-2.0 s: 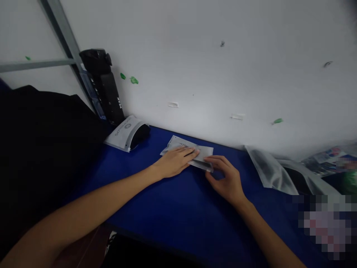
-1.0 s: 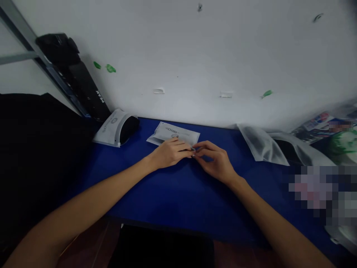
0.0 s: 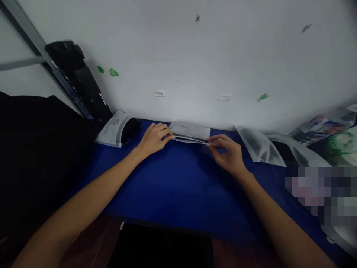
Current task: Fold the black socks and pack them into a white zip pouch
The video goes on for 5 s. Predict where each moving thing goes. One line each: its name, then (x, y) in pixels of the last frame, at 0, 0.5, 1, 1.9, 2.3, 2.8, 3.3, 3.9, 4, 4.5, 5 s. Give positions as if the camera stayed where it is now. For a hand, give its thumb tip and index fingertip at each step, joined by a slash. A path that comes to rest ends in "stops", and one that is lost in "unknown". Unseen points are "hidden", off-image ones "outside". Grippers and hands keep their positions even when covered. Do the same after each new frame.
white zip pouch: (190, 132) (177, 138) (177, 139) (191, 141) (188, 147) (190, 149) (196, 146) (209, 152) (214, 157) (238, 175) (253, 173)
black socks: hidden hidden hidden (178, 155) (168, 129) (177, 143) (172, 136) (173, 145) stops
left hand: (175, 136)/(171, 137) (184, 146)/(184, 147) (178, 145)/(182, 141) (175, 144)/(175, 147) (163, 131)/(164, 128) (168, 144)/(173, 138) (163, 139)/(169, 132) (169, 146)/(176, 140) (169, 146)/(176, 140) (169, 146)/(175, 140) (177, 148)/(176, 138)
right hand: (208, 145)/(209, 149) (196, 155)/(194, 157) (195, 158)/(189, 158) (211, 154)/(201, 152) (201, 161)/(196, 158) (205, 161)/(193, 157) (205, 163)/(200, 159) (193, 163)/(189, 149) (197, 156)/(197, 156) (218, 167)/(229, 173) (204, 158)/(210, 163)

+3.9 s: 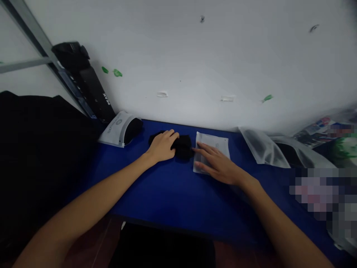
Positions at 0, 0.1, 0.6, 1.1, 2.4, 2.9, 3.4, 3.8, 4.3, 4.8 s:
white zip pouch: (212, 153) (217, 158) (241, 177) (256, 175) stops
black socks: (175, 146) (175, 146) (175, 145) (177, 144) (190, 160) (191, 152) (196, 151) (190, 147) (185, 149) (186, 146)
left hand: (171, 147)/(178, 141) (172, 147)/(178, 141) (171, 146)/(178, 140) (179, 149)/(178, 138) (197, 162)/(194, 145) (174, 138)/(174, 134) (178, 149)/(187, 153) (168, 138)/(171, 136) (178, 147)/(183, 147) (188, 148)/(184, 152)
right hand: (195, 164)/(191, 150) (199, 157)/(200, 156) (221, 169)/(231, 174) (206, 159)/(213, 164) (200, 159)/(194, 153) (216, 153)/(203, 146) (214, 144)/(209, 140) (215, 143)/(221, 127) (194, 158)/(194, 160) (199, 160)/(190, 157)

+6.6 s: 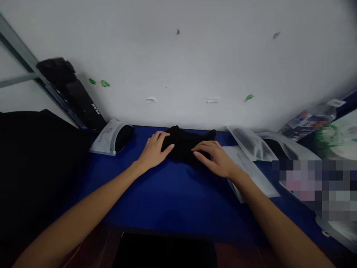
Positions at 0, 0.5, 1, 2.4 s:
black socks: (184, 145) (182, 146) (182, 149) (179, 157)
left hand: (173, 144)/(171, 135) (154, 144)/(165, 142) (174, 149)/(179, 149) (184, 177)/(170, 179)
right hand: (194, 153)/(191, 153) (205, 163)/(193, 160) (193, 159)/(205, 167) (189, 162)/(183, 148)

